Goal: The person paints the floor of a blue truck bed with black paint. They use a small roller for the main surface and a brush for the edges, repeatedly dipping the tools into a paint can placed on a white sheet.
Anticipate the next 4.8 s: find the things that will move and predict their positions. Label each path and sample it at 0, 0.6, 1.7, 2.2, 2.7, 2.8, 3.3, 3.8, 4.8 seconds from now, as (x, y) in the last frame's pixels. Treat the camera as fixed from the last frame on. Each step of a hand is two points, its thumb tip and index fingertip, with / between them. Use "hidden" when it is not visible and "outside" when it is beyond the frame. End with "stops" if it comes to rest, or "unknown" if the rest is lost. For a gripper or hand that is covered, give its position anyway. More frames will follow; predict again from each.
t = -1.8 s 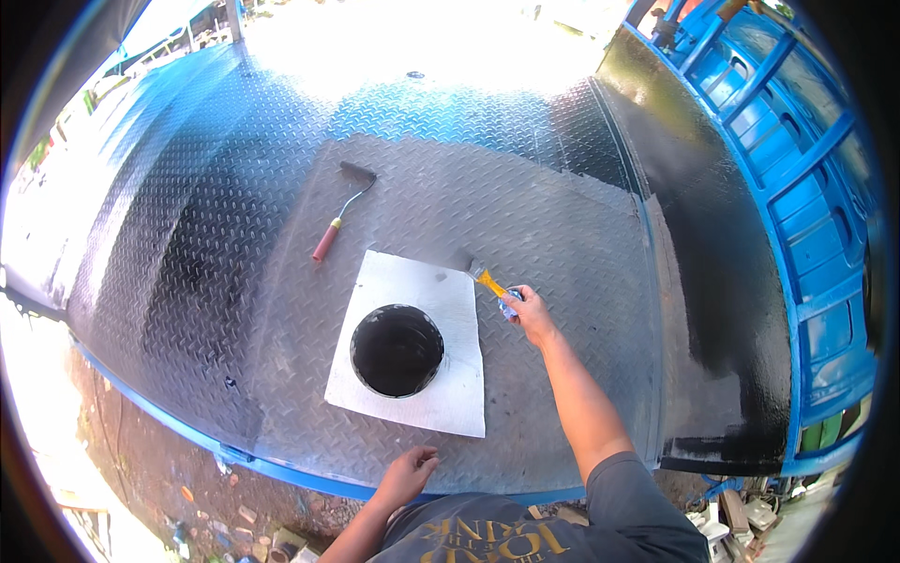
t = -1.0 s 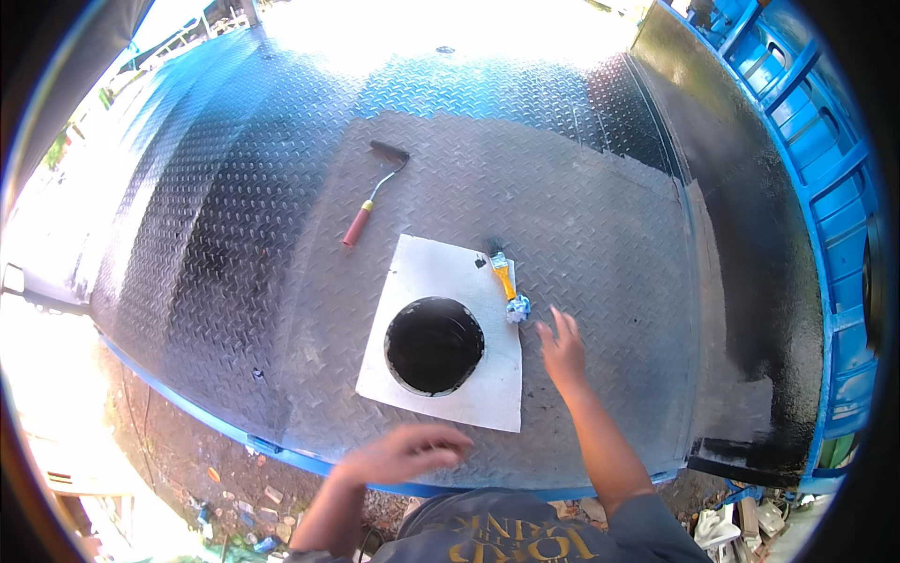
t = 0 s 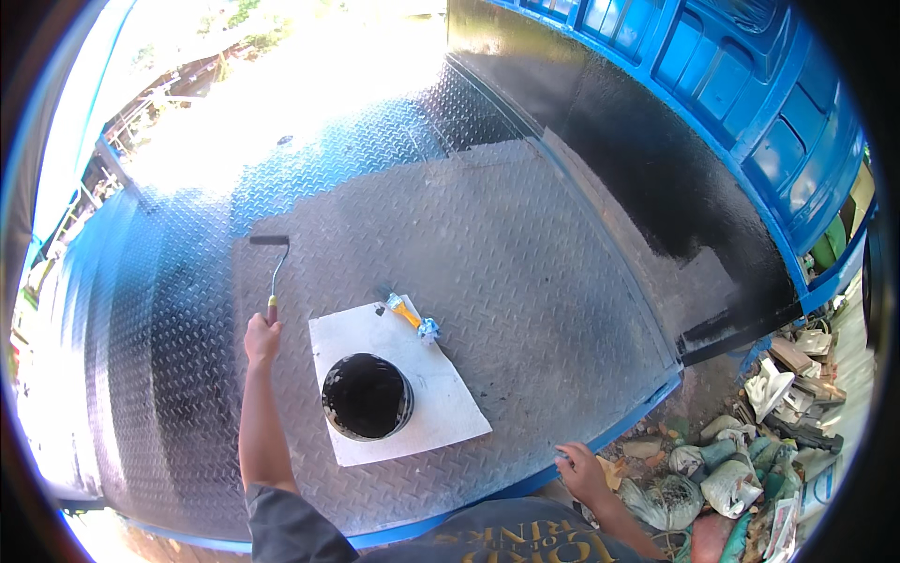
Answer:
small paint roller with red and yellow handle: (273, 286) (525, 323) (387, 389) (353, 391) (365, 380) (366, 377) (364, 374) (359, 387) (359, 360)
left hand: (278, 323)/(266, 325) (538, 398)/(543, 385) (424, 463)/(369, 454) (409, 442)/(344, 426) (416, 437)/(343, 419) (416, 437)/(342, 420) unknown
right hand: (557, 461)/(557, 450) (554, 432)/(568, 382) (442, 377)/(420, 373) (373, 372)/(369, 371) (387, 361)/(382, 360) (386, 359)/(380, 358) (380, 345)/(377, 355) (373, 360)/(372, 367) (361, 339)/(360, 344)

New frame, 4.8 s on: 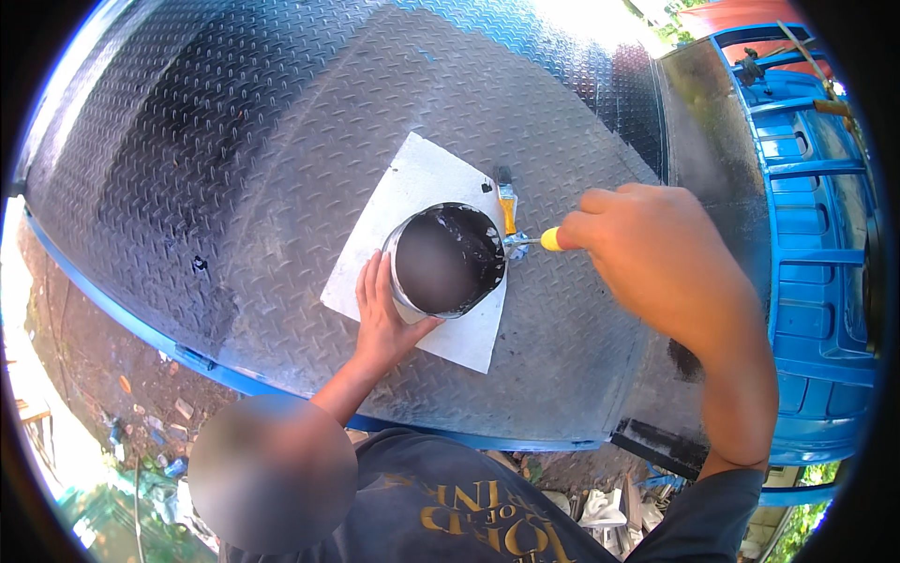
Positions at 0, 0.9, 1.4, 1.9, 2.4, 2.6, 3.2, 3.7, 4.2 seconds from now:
small paint roller with red and yellow handle: (532, 241) (543, 312) (509, 318) (478, 320) (548, 332) (631, 356) (650, 417) (646, 385) (670, 316)
left hand: (433, 320)/(384, 256) (413, 329)/(368, 265) (375, 349)/(342, 300) (327, 367)/(299, 327) (381, 412)/(376, 381) (456, 439)/(464, 414) (571, 347)/(580, 322) (550, 375)/(564, 341) (548, 380)/(563, 343)
right hand: (598, 240)/(581, 239) (587, 362)/(592, 337) (527, 377)/(543, 358) (496, 379)/(504, 360) (562, 378)/(545, 366) (622, 404)/(614, 391) (634, 444)/(627, 439) (633, 403)/(625, 403) (662, 331)/(653, 330)

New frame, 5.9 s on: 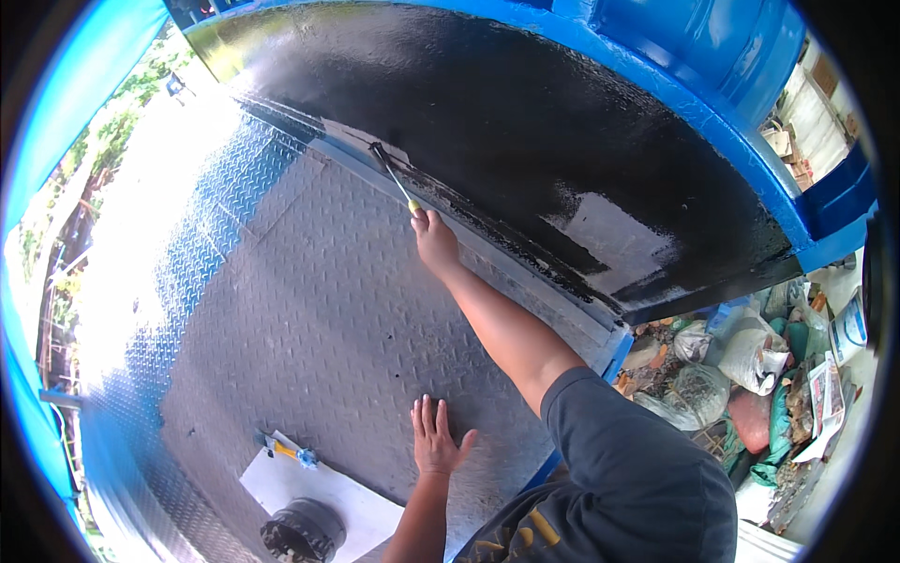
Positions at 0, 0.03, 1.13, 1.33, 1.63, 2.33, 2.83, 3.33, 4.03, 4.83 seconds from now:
small paint roller with red and yellow handle: (404, 191) (404, 191) (637, 355) (637, 349) (580, 313) (604, 324) (452, 219) (466, 229) (388, 172) (429, 201)
left hand: (473, 432)/(440, 402) (472, 432)/(439, 402) (462, 418)/(431, 392) (461, 418)/(431, 392) (462, 419)/(431, 392) (472, 421)/(438, 393) (477, 428)/(441, 400) (475, 429)/(439, 401) (363, 338)/(324, 322) (363, 339)/(323, 321)
right hand: (413, 218)/(421, 218) (415, 220)/(423, 221) (644, 397)/(642, 384) (646, 391)/(644, 379) (597, 351)/(597, 345) (618, 364)/(619, 356) (467, 248)/(475, 240) (481, 257)/(485, 254) (400, 197)/(404, 191) (442, 225)/(445, 218)

